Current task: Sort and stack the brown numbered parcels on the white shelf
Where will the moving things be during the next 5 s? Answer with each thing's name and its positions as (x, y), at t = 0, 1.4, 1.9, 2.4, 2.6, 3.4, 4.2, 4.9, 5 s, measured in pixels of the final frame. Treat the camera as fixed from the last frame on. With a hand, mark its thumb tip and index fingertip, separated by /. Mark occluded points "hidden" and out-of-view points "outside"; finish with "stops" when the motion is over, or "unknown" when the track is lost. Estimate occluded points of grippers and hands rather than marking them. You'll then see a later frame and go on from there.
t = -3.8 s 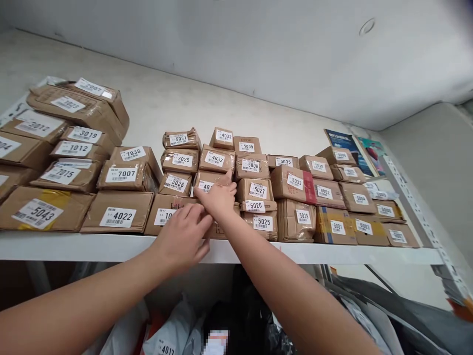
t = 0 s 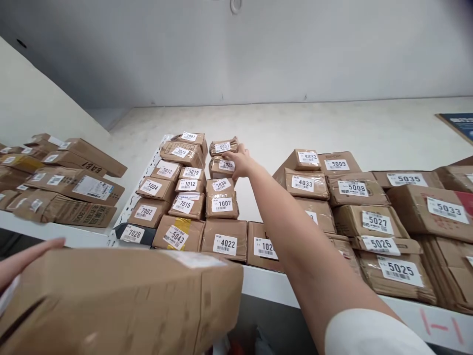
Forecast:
brown parcel labeled 3026: hidden (253, 205) (252, 293) outside outside hidden hidden outside outside
stack of three brown parcels 4013, 4033 and 4032: (305, 184) (305, 184) (305, 184) (305, 184) (305, 184) (305, 184) (302, 184) (269, 180) (263, 179)
right hand: (235, 178)/(223, 156) (280, 212)/(323, 200) (286, 212)/(321, 200) (287, 212)/(323, 199) (287, 213)/(322, 200) (345, 221)/(348, 213) (285, 210)/(311, 189) (252, 204)/(279, 180) (245, 204)/(273, 181)

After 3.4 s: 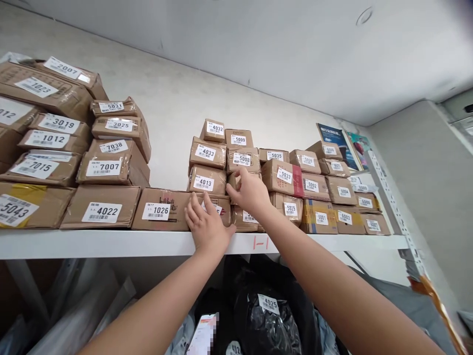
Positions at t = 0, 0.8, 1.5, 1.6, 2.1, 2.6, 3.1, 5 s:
stack of three brown parcels 4013, 4033 and 4032: (208, 155) (206, 154) (177, 147) (170, 146) stops
brown parcel labeled 3015: (215, 210) (215, 210) (215, 210) (215, 210) (215, 210) (221, 212) (215, 213) (182, 315)
left hand: (227, 223)/(204, 194) (214, 207)/(200, 193) (177, 255)/(177, 231) (170, 255)/(169, 231) (207, 198)/(209, 196) (228, 211)/(214, 196) (229, 200)/(221, 195) outside/(174, 321)
right hand: (229, 184)/(234, 178) (187, 176)/(215, 159) (154, 171)/(187, 148) (146, 171)/(181, 148) (238, 204)/(238, 192) (229, 199)/(246, 193) (233, 199)/(246, 193) (234, 199)/(246, 191)

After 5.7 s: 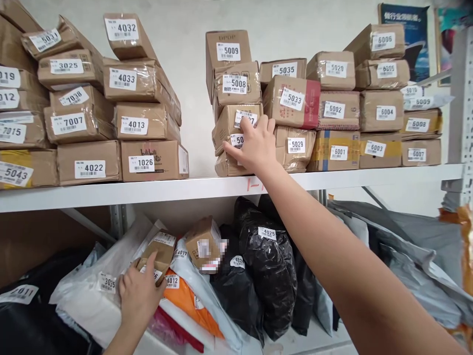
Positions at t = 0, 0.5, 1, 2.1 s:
brown parcel labeled 3026: (157, 256) hidden hidden outside
right hand: (226, 142)/(241, 128) (227, 143)/(240, 133) (227, 143)/(240, 133) (216, 145)/(236, 133)

